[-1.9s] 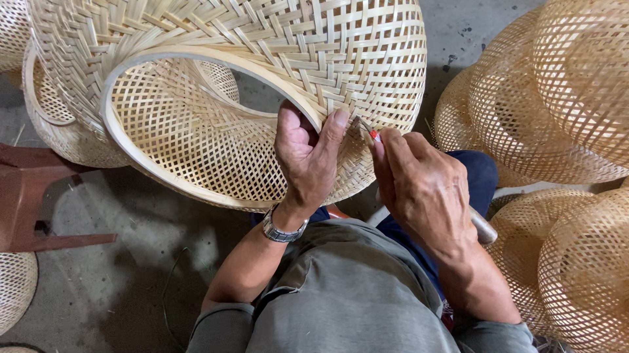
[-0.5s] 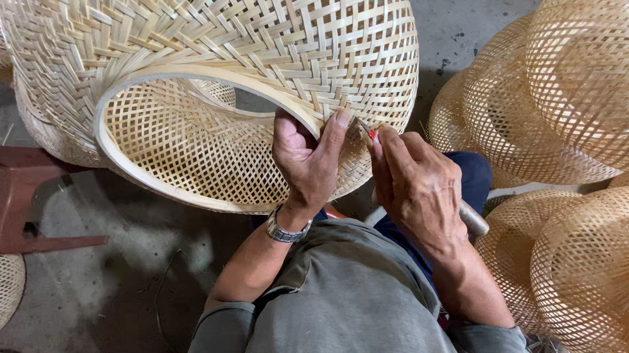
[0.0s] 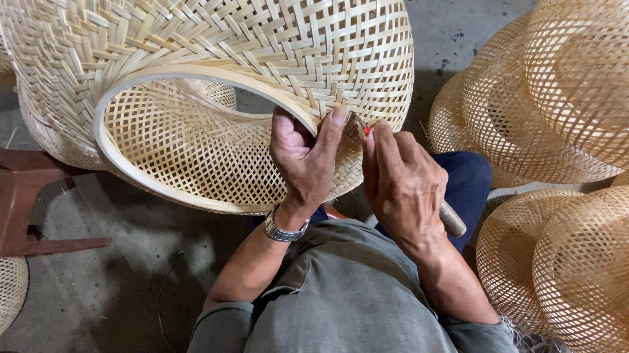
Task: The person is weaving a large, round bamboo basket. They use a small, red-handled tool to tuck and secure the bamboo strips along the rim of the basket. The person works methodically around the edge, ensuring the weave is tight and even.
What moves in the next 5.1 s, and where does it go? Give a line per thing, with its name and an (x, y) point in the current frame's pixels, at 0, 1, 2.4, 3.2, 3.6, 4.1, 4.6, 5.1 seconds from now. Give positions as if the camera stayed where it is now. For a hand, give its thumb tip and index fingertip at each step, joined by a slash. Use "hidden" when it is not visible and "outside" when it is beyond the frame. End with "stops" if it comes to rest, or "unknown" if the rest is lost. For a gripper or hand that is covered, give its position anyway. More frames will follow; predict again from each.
large round woven bamboo basket: (211, 101) (240, 98) (207, 104) (206, 105) (206, 105) (209, 105) (214, 102) (217, 104)
small knife tool with red grip: (368, 130) (425, 129) (367, 136) stops
left hand: (338, 114)/(320, 98) (298, 94)/(303, 90) (332, 103)/(309, 79) (331, 111)/(306, 78) (334, 111)/(312, 86) (335, 112)/(314, 88) (332, 113)/(307, 85) (338, 119)/(316, 95)
right hand: (365, 141)/(376, 127) (381, 134)/(425, 76) (369, 151)/(376, 124) (371, 150)/(377, 128) (371, 150)/(378, 127) (375, 149)/(382, 129) (369, 152)/(378, 131) (371, 154)/(379, 128)

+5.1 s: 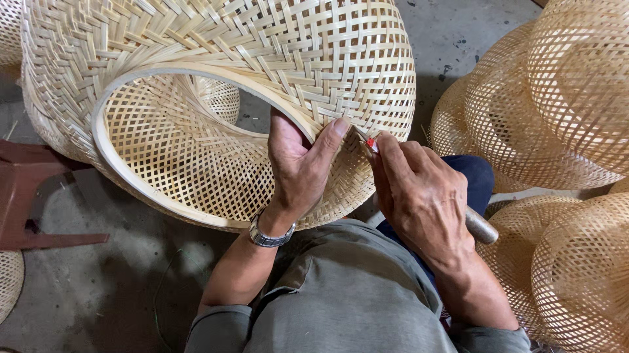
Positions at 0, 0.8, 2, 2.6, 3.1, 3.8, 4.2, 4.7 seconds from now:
large round woven bamboo basket: (220, 108) (221, 109) (224, 106) (215, 100) (221, 99) (230, 89) (235, 87) (233, 94)
small knife tool with red grip: (371, 144) (375, 146) (375, 142) (387, 143) (370, 145) (372, 141) stops
left hand: (341, 125)/(320, 100) (328, 122)/(317, 105) (334, 127)/(321, 110) (324, 113)/(307, 89) (335, 117)/(321, 102) (343, 122)/(332, 113) (341, 120)/(326, 104) (325, 115)/(323, 108)
right hand: (374, 160)/(383, 134) (375, 161)/(386, 138) (380, 154)/(389, 145) (381, 151)/(382, 132) (370, 160)/(381, 137) stops

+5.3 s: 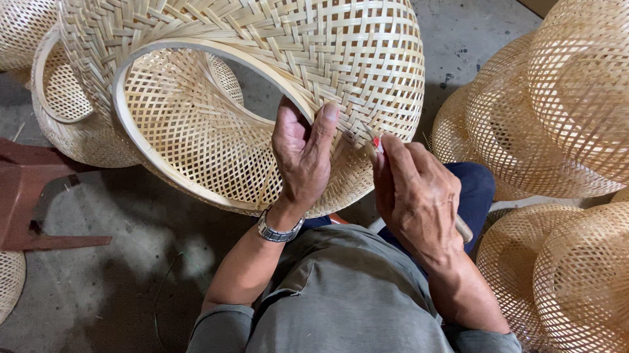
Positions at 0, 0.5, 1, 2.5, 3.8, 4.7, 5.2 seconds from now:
large round woven bamboo basket: (244, 96) (240, 100) (268, 101) (238, 97) (242, 96) (254, 97) (252, 97)
small knife tool with red grip: (376, 143) (388, 140) (426, 137) (382, 131) (384, 128) (389, 140) (387, 135)
left hand: (330, 114)/(322, 100) (329, 116)/(323, 105) (319, 86)/(309, 58) (349, 107)/(323, 82) (349, 114)/(328, 90) (347, 106)/(324, 79) (354, 112)/(332, 91)
right hand: (376, 155)/(383, 139) (393, 153)/(398, 138) (413, 126)/(429, 91) (380, 146)/(392, 126) (383, 146)/(394, 130) (387, 154)/(399, 132) (386, 153)/(399, 131)

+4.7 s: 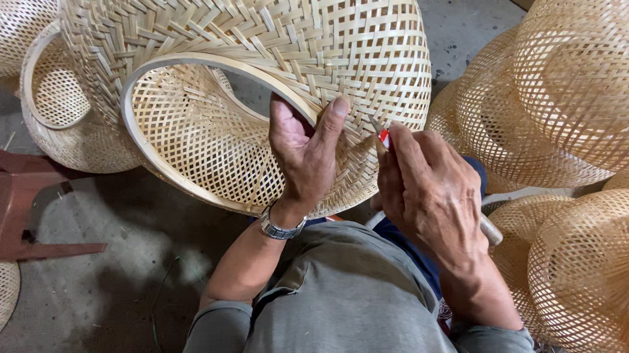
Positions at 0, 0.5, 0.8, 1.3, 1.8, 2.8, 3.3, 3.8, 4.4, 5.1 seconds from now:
large round woven bamboo basket: (246, 98) (244, 98) (243, 99) (246, 99) (228, 90) (232, 93) (232, 92) (230, 93) (233, 93) (237, 94)
small knife tool with red grip: (383, 136) (381, 131) (380, 131) (380, 132) (401, 105) (371, 132) (373, 130) (373, 131) (364, 151) (369, 131)
left hand: (340, 103)/(315, 77) (347, 110)/(324, 89) (347, 110)/(326, 90) (335, 109)/(318, 96) (324, 80)/(310, 57) (336, 96)/(320, 79) (337, 100)/(322, 77) (335, 101)/(322, 81) (329, 100)/(317, 80) (335, 105)/(322, 85)
right hand: (382, 150)/(393, 128) (380, 149)/(393, 127) (383, 148)/(393, 132) (384, 153)/(394, 128) (407, 118)/(399, 101) (371, 146)/(381, 117) (374, 144)/(383, 125) (375, 144)/(383, 128) (365, 165)/(375, 143) (372, 149)/(380, 131)

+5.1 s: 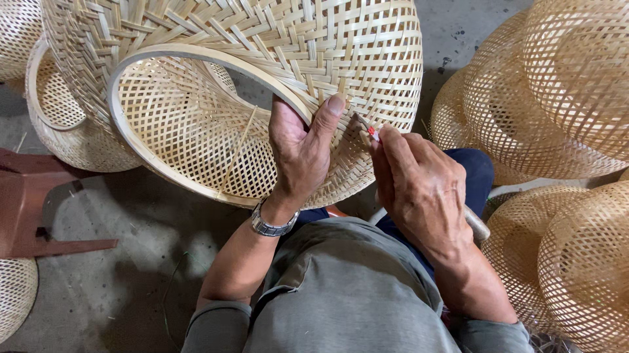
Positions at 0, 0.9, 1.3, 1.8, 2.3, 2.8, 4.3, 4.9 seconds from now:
large round woven bamboo basket: (234, 94) (234, 95) (234, 95) (241, 92) (249, 96) (246, 98) (252, 98) (247, 90)
small knife tool with red grip: (371, 131) (373, 133) (375, 132) (375, 134) (380, 142) (378, 136) (381, 133) (387, 119)
left hand: (336, 104)/(322, 84) (341, 111)/(327, 89) (340, 112)/(327, 100) (335, 113)/(328, 106) (338, 106)/(319, 88) (340, 110)/(320, 90) (339, 115)/(327, 103) (331, 86)/(321, 74)
right hand: (374, 149)/(383, 131) (375, 150)/(385, 131) (378, 147)/(386, 129) (376, 148)/(388, 129) (381, 151)/(388, 136) (379, 149)/(387, 130) (383, 147)/(395, 128) (388, 134)/(395, 117)

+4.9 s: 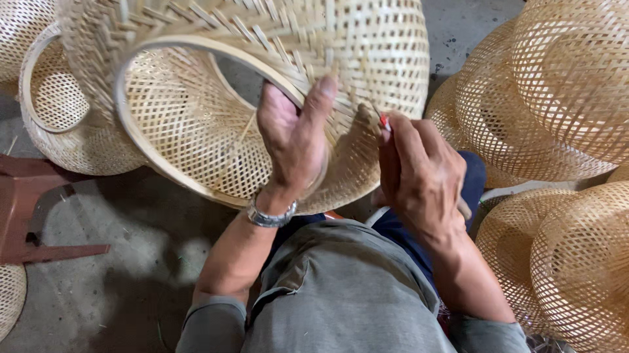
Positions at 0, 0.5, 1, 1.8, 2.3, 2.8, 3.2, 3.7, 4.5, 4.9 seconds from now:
large round woven bamboo basket: (246, 93) (241, 93) (241, 95) (261, 96) (252, 100) (260, 100) (285, 108) (288, 100) (236, 94) (234, 95)
small knife tool with red grip: (383, 121) (374, 131) (368, 130) (370, 139) (369, 135) (365, 139) (435, 135) (411, 137) (372, 140) (373, 140)
left hand: (328, 88)/(318, 77) (329, 102)/(319, 81) (335, 110)/(324, 91) (328, 111)/(328, 103) (334, 115)/(332, 106) (315, 117)/(304, 100) (316, 126)/(316, 104) (330, 67)/(316, 57) (328, 78)/(314, 55) (329, 81)/(313, 52)
right hand: (384, 136)/(391, 118) (375, 142)/(379, 126) (372, 140)/(376, 124) (372, 152)/(378, 128) (374, 150)/(380, 128) (371, 153)/(377, 130) (394, 148)/(442, 89) (434, 131)/(450, 101) (374, 157)/(379, 141) (376, 155)/(382, 136)

